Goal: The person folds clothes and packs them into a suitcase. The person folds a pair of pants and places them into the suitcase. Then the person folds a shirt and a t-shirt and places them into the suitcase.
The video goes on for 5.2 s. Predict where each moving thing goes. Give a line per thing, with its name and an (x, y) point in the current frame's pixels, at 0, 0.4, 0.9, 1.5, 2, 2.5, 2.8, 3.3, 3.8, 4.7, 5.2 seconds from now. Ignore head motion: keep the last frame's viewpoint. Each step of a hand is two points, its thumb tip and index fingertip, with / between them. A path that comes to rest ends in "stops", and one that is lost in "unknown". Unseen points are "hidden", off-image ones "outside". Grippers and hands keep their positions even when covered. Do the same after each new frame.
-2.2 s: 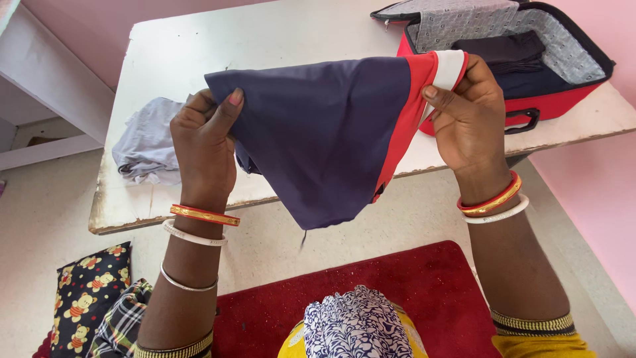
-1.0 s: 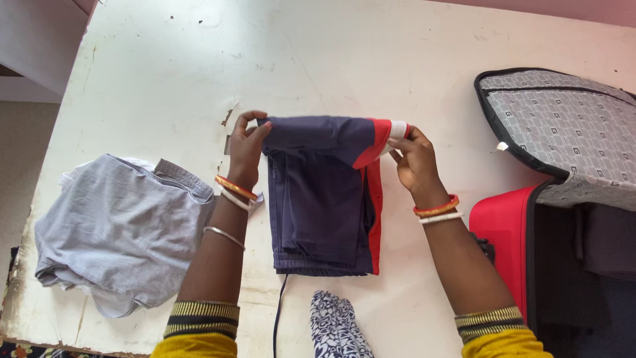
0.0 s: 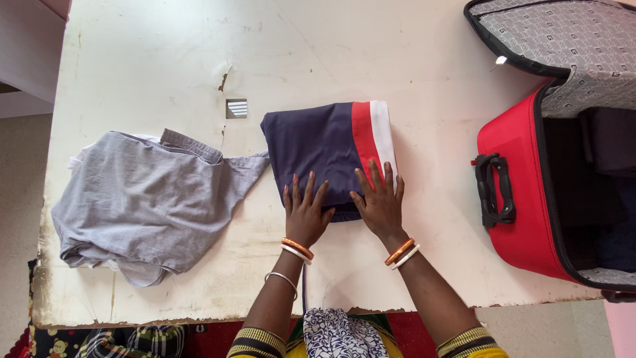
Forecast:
navy pants with red and white stripes: (330, 159) (326, 162) (329, 158) (333, 156) (334, 160) (332, 154) (333, 160) (337, 167) (340, 187) (347, 172) (370, 195)
left hand: (334, 210)/(324, 181) (303, 227)/(294, 215) (313, 233)/(316, 238) (312, 172)/(311, 165) (337, 154)/(323, 131) (316, 134)/(305, 107) (309, 135)/(298, 106) (306, 151)/(307, 141) (331, 231)/(330, 194) (328, 197)/(333, 172) (351, 214)/(355, 176)
right hand: (353, 195)/(360, 171) (346, 221)/(348, 206) (323, 238)/(319, 235) (368, 158)/(371, 142) (343, 139)/(347, 115) (343, 126)/(348, 99) (352, 132)/(344, 98) (375, 136)/(368, 125) (359, 221)/(361, 195) (372, 189)/(362, 171) (401, 196)/(391, 181)

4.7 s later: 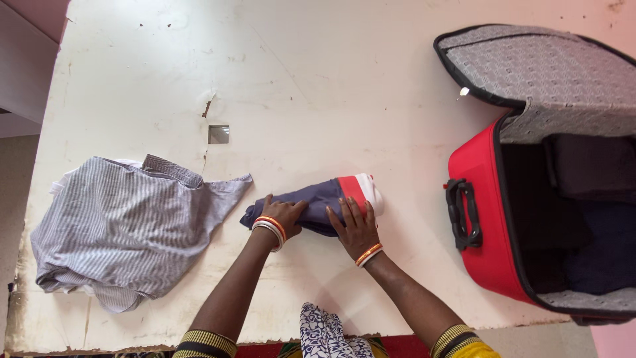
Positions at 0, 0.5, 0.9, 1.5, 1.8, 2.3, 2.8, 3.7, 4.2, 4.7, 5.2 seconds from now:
navy pants with red and white stripes: (316, 205) (336, 232) (437, 278) outside (583, 246) (552, 250) (578, 254) (564, 268) (567, 274) (550, 265) (586, 238)
left hand: (298, 229)/(304, 204) (317, 249)/(319, 213) (392, 265)/(422, 258) (607, 234)/(629, 224) (541, 249)/(546, 243) (507, 268)/(506, 261) (569, 276)/(565, 233) (522, 302)/(535, 238) (517, 304)/(530, 245) (544, 293)/(534, 233) (515, 276)/(506, 245)
right hand: (340, 223)/(328, 206) (364, 232)/(354, 217) (468, 300)/(473, 280) outside (591, 273)/(582, 254) (570, 282)/(569, 275) (578, 259)/(574, 234) (573, 291)/(553, 259) (570, 292)/(554, 273) (559, 277)/(542, 251) (531, 279)/(526, 256)

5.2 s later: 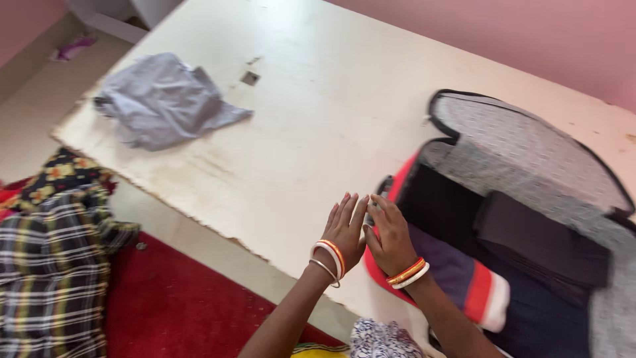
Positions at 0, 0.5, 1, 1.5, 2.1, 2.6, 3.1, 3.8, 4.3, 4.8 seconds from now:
grey striped button-up shirt: (164, 101) (164, 101) (170, 98) (173, 108) outside (264, 150) (261, 147) (247, 136) (236, 132) (234, 132)
left hand: (365, 238)/(363, 200) (188, 255)/(181, 228) (166, 172)/(160, 152) (161, 131)/(153, 104) outside (194, 163)/(201, 153) (217, 172)/(220, 154) (218, 146)/(225, 147) (203, 131)/(213, 125) (210, 136)/(216, 138)
right hand: (366, 232)/(369, 210) (213, 235)/(212, 217) (163, 154)/(156, 145) (175, 120)/(171, 118) outside (260, 195)/(269, 192) (243, 169)/(250, 167) (238, 170)/(246, 166) (216, 159)/(229, 151) (218, 153)/(222, 153)

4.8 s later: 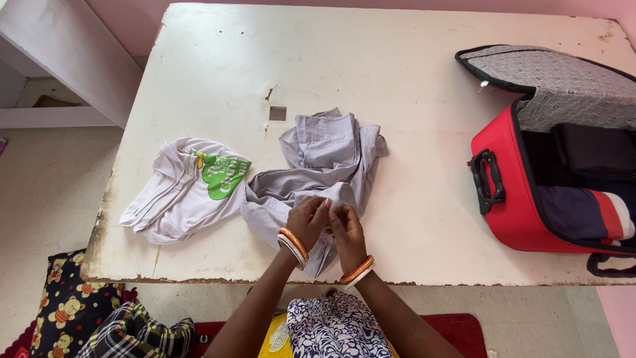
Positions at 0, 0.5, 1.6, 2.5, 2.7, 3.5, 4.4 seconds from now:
grey striped button-up shirt: (318, 184) (322, 180) (359, 184) outside (372, 11) (349, 139) (347, 137)
left hand: (324, 200)/(324, 200) (324, 203)/(349, 181) (349, 173)/(337, 138) outside (302, 45)/(311, 51) (297, 128)/(307, 126) (313, 213)/(327, 207)
right hand: (332, 215)/(331, 213) (353, 215)/(347, 200) (463, 168)/(462, 160) outside (496, 112)/(503, 96) (428, 108)/(422, 105) (396, 205)/(393, 197)

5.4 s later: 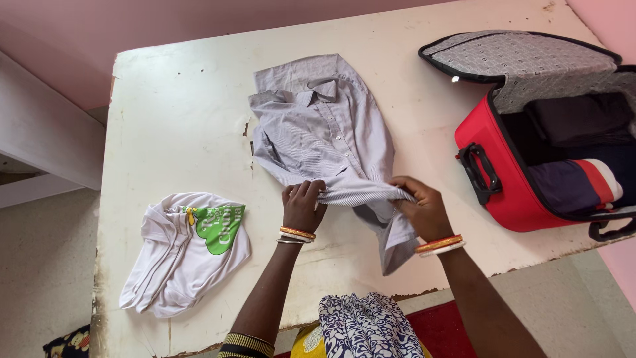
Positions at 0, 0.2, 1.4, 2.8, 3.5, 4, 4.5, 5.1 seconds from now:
grey striped button-up shirt: (333, 154) (339, 152) (402, 283) outside outside outside outside outside
left hand: (320, 200)/(321, 186) (328, 201)/(323, 182) (254, 343)/outside unknown
right hand: (392, 202)/(386, 188) (406, 186)/(402, 173) (457, 196)/(450, 188) outside outside outside outside outside

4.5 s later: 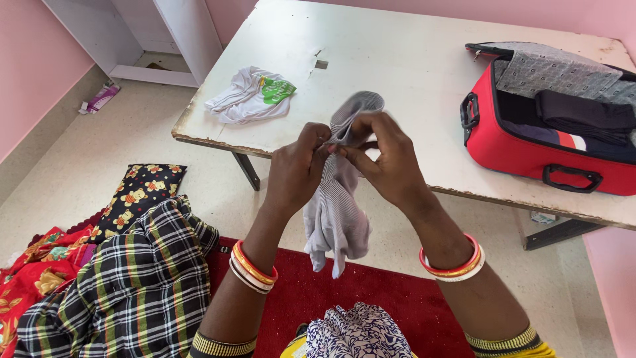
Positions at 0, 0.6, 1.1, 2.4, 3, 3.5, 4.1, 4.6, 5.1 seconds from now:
grey striped button-up shirt: (338, 189) (353, 198) (351, 148) (390, 143) (350, 171) (343, 167) (401, 223) (401, 188) (394, 166)
left hand: (328, 141)/(322, 129) (325, 201)/(328, 192) (279, 200)/(284, 193) (312, 230)/(307, 226) (222, 200)/(219, 187) (217, 185)/(218, 181) (345, 290)/(343, 289) (277, 214)/(277, 208) (257, 220)/(257, 212)
right hand: (343, 150)/(346, 127) (375, 115)/(371, 98) (391, 51)/(409, 44) (455, 30)/(461, 20) (494, 65)/(502, 52) (468, 68)/(476, 56) (409, 173)/(415, 165) (429, 156)/(429, 146) (421, 136)/(424, 125)

